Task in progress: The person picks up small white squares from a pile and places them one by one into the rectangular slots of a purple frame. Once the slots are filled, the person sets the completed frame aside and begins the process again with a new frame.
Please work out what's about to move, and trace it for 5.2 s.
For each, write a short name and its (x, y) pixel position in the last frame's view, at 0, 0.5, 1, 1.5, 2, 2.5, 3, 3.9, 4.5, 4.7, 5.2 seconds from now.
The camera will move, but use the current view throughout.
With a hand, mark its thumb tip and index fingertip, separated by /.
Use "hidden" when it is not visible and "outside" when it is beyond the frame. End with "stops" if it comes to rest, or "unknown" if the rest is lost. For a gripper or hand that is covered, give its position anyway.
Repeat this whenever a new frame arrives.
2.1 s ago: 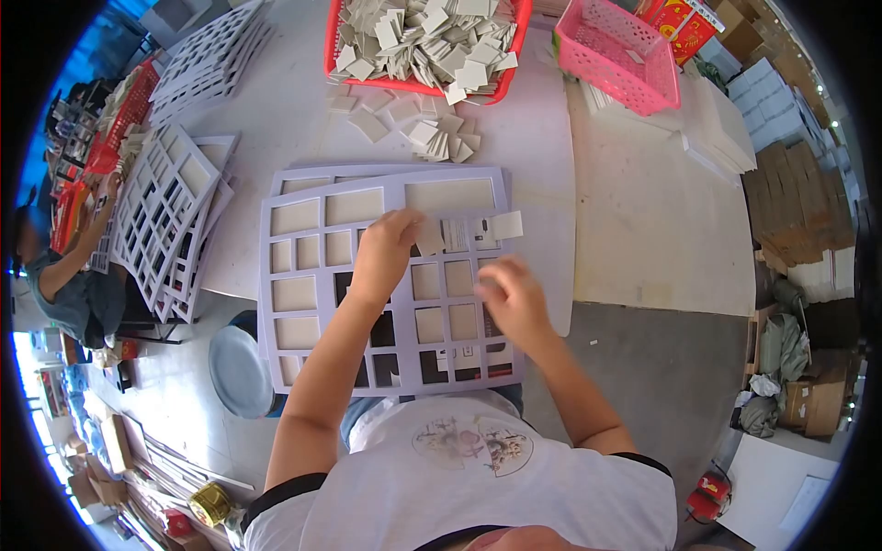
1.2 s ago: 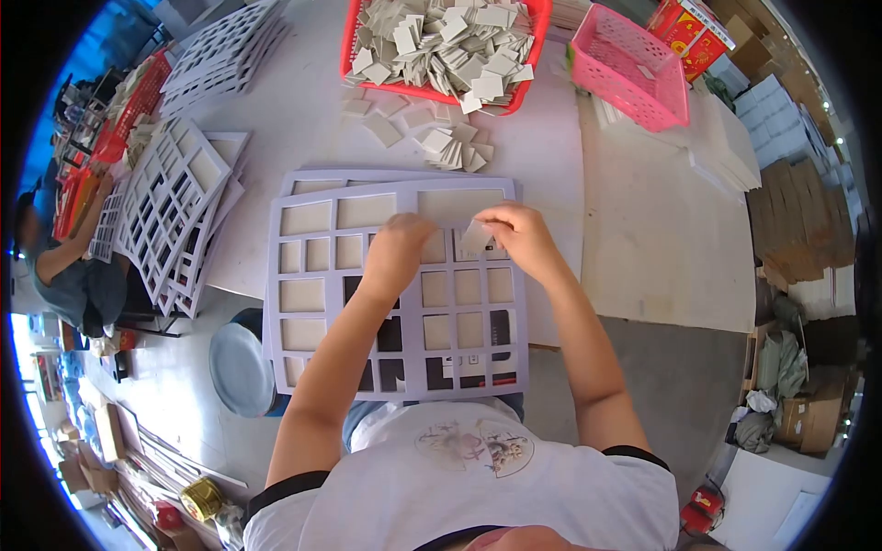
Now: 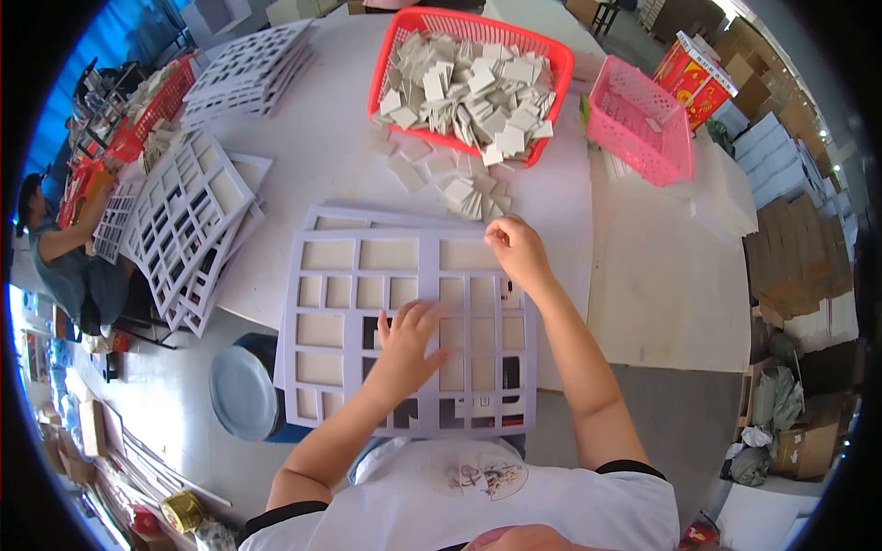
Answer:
small white square: hidden hidden (442, 256) (431, 281) (408, 263) (445, 385) (451, 412) hidden hidden hidden (454, 411)
small white square: hidden hidden (456, 248) (499, 263) (512, 291) (524, 366) (521, 360) (479, 391) (472, 387) (497, 353) (516, 360)
small white square: hidden hidden hidden (489, 258) (503, 290) (514, 369) (513, 362) (473, 391) (449, 379) (436, 369) (425, 357)
left hand: (443, 349)/(440, 301) (448, 202)/(441, 177) (440, 263)/(439, 229) (427, 279)/(423, 274) (394, 266)/(392, 263) (435, 374)/(448, 363) (446, 401)/(452, 396) (452, 424)/(463, 413) (447, 393)/(447, 382) (426, 378)/(426, 370) (415, 362)/(416, 355)
right hand: (487, 239)/(490, 234) (458, 193)/(462, 174) (459, 247)/(459, 226) (512, 257)/(513, 255) (523, 276)/(523, 274) (525, 347)/(524, 345) (521, 349)/(524, 347) (492, 381)/(494, 378) (486, 376)/(487, 372) (517, 347)/(515, 343) (528, 347)/(525, 345)

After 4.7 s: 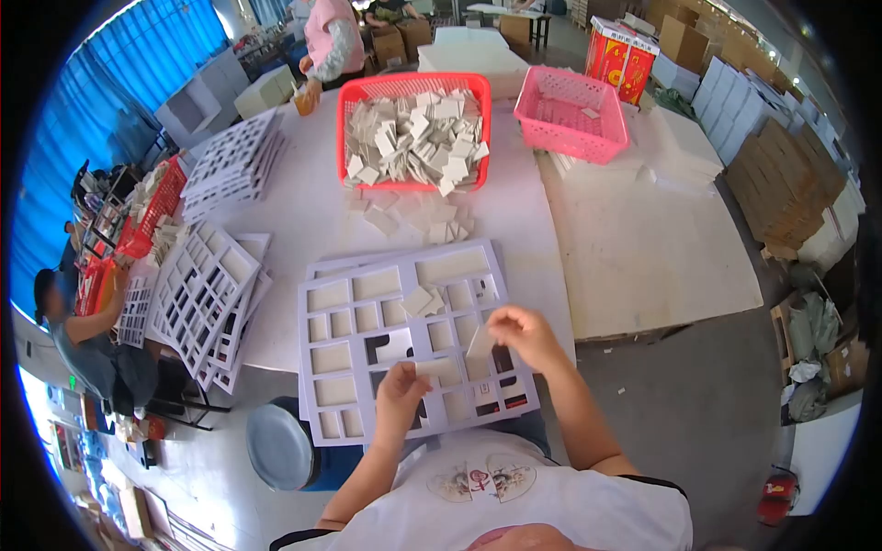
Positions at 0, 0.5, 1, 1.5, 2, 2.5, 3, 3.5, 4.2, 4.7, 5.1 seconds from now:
small white square: (480, 342) (504, 349) stops
small white square: (433, 371) (420, 361) (453, 376) (484, 398) stops
small white square: hidden hidden hidden hidden (416, 297) (412, 299) (455, 287) (511, 350) (512, 390) stops
left hand: (424, 378)/(423, 372) (410, 365)/(410, 359) (438, 372)/(441, 361) (477, 392)/(477, 385) (471, 393)/(473, 389) (469, 399)/(476, 389) (473, 404)/(485, 389) (473, 399)/(483, 387) (434, 315)/(427, 288) (432, 315)/(426, 293) (425, 310)/(420, 292)
right hand: (493, 330)/(490, 327) (509, 333)/(506, 332) (507, 345)/(506, 341) (507, 345)/(508, 339) (485, 307)/(486, 303) (416, 302)/(417, 286) (469, 286)/(467, 276) (524, 338)/(520, 335) (518, 379)/(513, 377) (514, 389)/(511, 380) (515, 399)/(508, 383)

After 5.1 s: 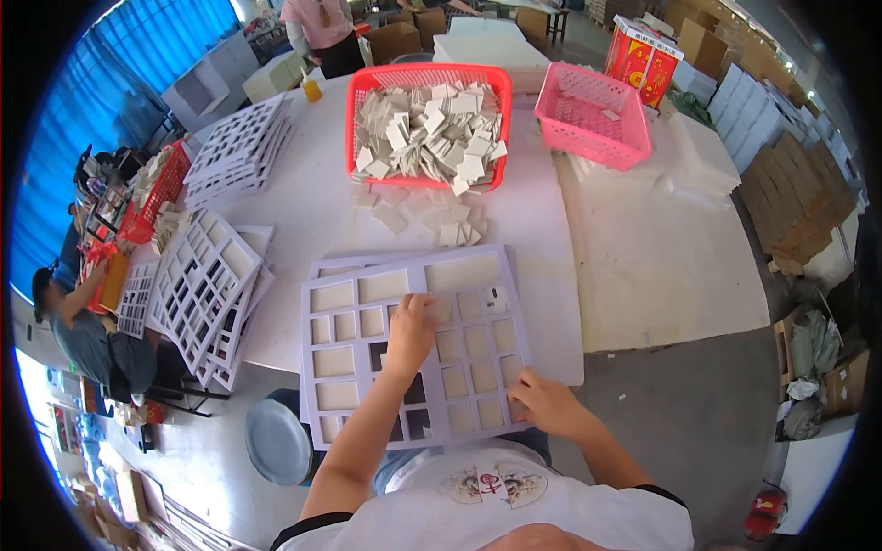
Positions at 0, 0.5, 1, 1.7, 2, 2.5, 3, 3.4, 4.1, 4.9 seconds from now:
purple slotted frame: (201, 284) (201, 284) (201, 284) (201, 284) (201, 284) (204, 284) (212, 289) (313, 323) (416, 359) (417, 356)
small white square: (437, 310) (404, 297) (399, 289) (404, 299) (276, 312) (196, 356) (229, 355) (393, 438) (423, 314) (440, 312)
small white square: (437, 301) (437, 301) (467, 276) (493, 296) (494, 298) (494, 298) (494, 298) hidden hidden hidden
left hand: (434, 319)/(429, 300) (397, 302)/(394, 284) (392, 290)/(388, 280) (393, 296)/(391, 290) (265, 322)/(270, 324) (189, 357)/(192, 361) (223, 360)/(226, 365) (374, 430)/(374, 427) (410, 312)/(409, 300) (432, 307)/(439, 297)
right hand: (521, 414)/(516, 398) (451, 301)/(454, 284) (477, 269)/(474, 265) (498, 291)/(497, 285) (498, 296)/(494, 287) (499, 295)/(496, 282) (377, 301)/(377, 275) (394, 311)/(400, 293) (524, 349)/(537, 335) (462, 226)/(460, 221)

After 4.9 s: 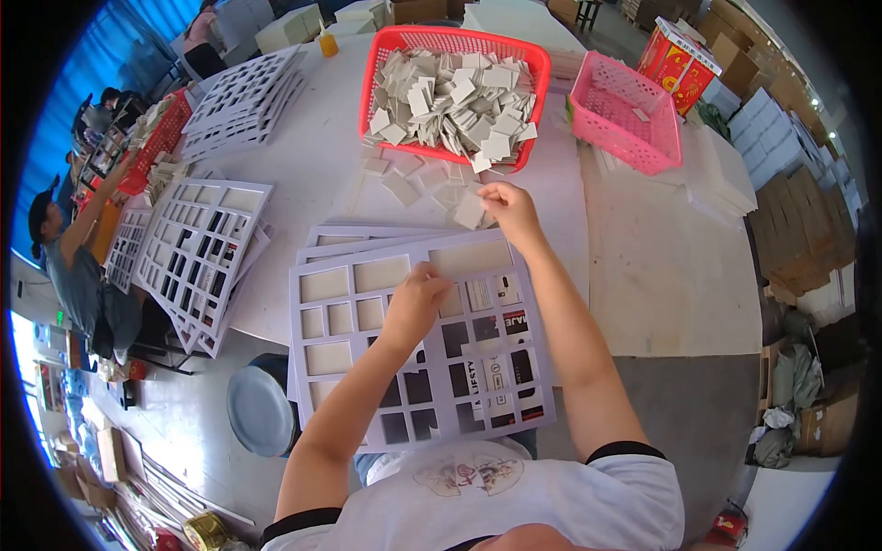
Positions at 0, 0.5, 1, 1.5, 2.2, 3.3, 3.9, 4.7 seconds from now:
small white square: (470, 209) (478, 294) stops
small white square: hidden hidden hidden hidden hidden (441, 283) (455, 339) (457, 339)
small white square: hidden hidden hidden hidden hidden (508, 289) (512, 316) (488, 333)
small white square: hidden hidden hidden hidden hidden (466, 282) (466, 282) (442, 280)
left hand: (441, 292)/(449, 282) (444, 313)/(451, 294) (450, 321)/(450, 291) (448, 224)/(436, 198) (430, 239)/(423, 228) (430, 286)/(427, 267) (445, 331)/(449, 319) (440, 285)/(424, 261)
right hand: (482, 208)/(480, 202) (486, 283)/(483, 277) (498, 244)/(502, 224) (479, 214)/(499, 189) (480, 231)/(477, 218) (505, 296)/(514, 282) (518, 312)/(510, 298) (493, 321)/(493, 317)

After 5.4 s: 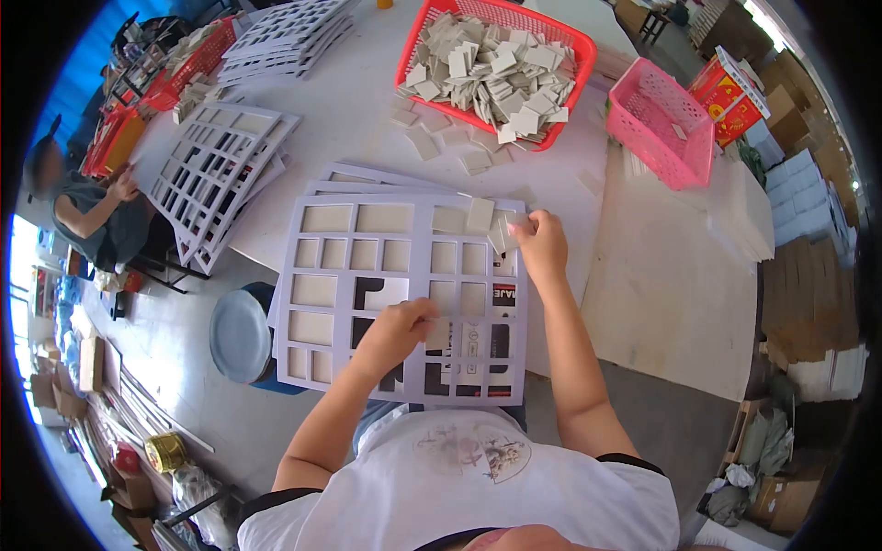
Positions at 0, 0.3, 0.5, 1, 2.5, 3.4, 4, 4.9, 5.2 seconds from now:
small white square: (517, 225) (521, 220) (509, 250) (473, 337) stops
small white square: (449, 219) (449, 219) (449, 219) (449, 219) (437, 378) stops
small white square: hidden hidden (504, 227) (504, 227) (505, 331) (503, 340) stops
small white square: (480, 215) (480, 215) (480, 215) (480, 215) (480, 215) (481, 212) (465, 305) (468, 379) (468, 380)
small white square: hidden hidden hidden (507, 236) (507, 236) (512, 239) (508, 261) (499, 382) (500, 381)
left hand: (429, 324)/(433, 316) (432, 330)/(434, 324) (432, 335)/(436, 328) (437, 238)/(436, 224) (424, 384)/(441, 369) (478, 222)/(483, 195) (457, 303)/(464, 296) (462, 385)/(473, 367) (459, 376)/(472, 363)
right hand: (519, 227)/(531, 216) (524, 224)/(533, 209) (519, 254)/(520, 239) (481, 330)/(477, 322) (518, 318)/(517, 315) (519, 249)/(531, 235) (525, 263)/(519, 255) (511, 374)/(510, 370) (517, 377)/(511, 373)

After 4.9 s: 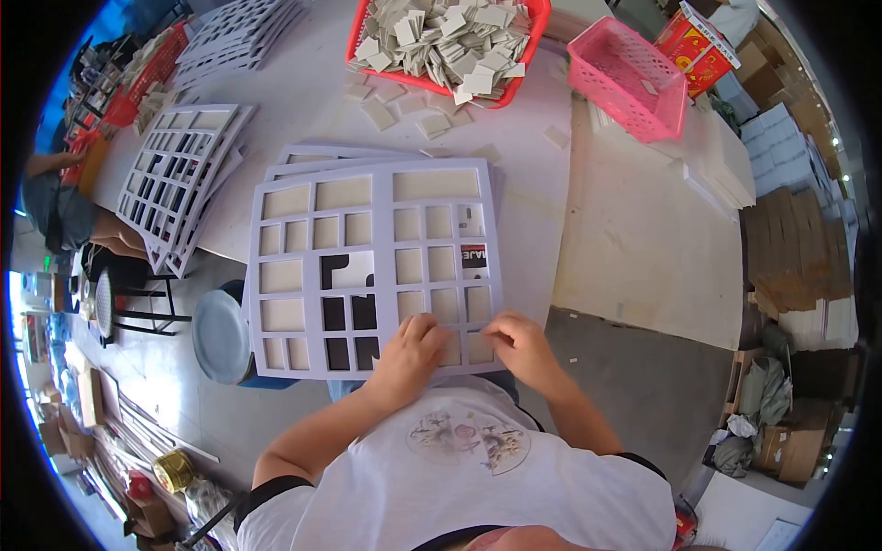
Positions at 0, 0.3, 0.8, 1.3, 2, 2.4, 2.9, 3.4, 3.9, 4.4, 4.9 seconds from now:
purple slotted frame: (176, 171) (176, 171) (176, 171) (176, 171) (176, 171) (176, 171) (176, 171) (169, 169) (173, 170) (337, 249) (366, 275)
small white square: (555, 136) (555, 136) (557, 132) (512, 160) (472, 217) (470, 219) (470, 219) (470, 219) (470, 219) hidden hidden
small white square: hidden (462, 116) (462, 116) (465, 115) (428, 201) (474, 254) (474, 260) (474, 260) (474, 260) hidden hidden
left hand: (440, 355)/(449, 334) (436, 345)/(448, 330) (470, 143)/(472, 130) (466, 134)/(464, 121) (424, 200)/(424, 192) (470, 243)/(476, 235) (439, 244)/(435, 221) (192, 228)/(176, 218) (195, 222)/(189, 206) (446, 334)/(439, 276) (260, 285)/(240, 269)
right hand: (491, 338)/(489, 334) (497, 340)/(490, 337) (560, 141)/(561, 128) (520, 163)/(519, 158) (481, 211)/(480, 204) (495, 210)/(494, 208) (485, 250)/(488, 214) (481, 263)/(484, 218) (487, 228)/(502, 190) (451, 246)/(470, 198) (467, 289)/(497, 249)

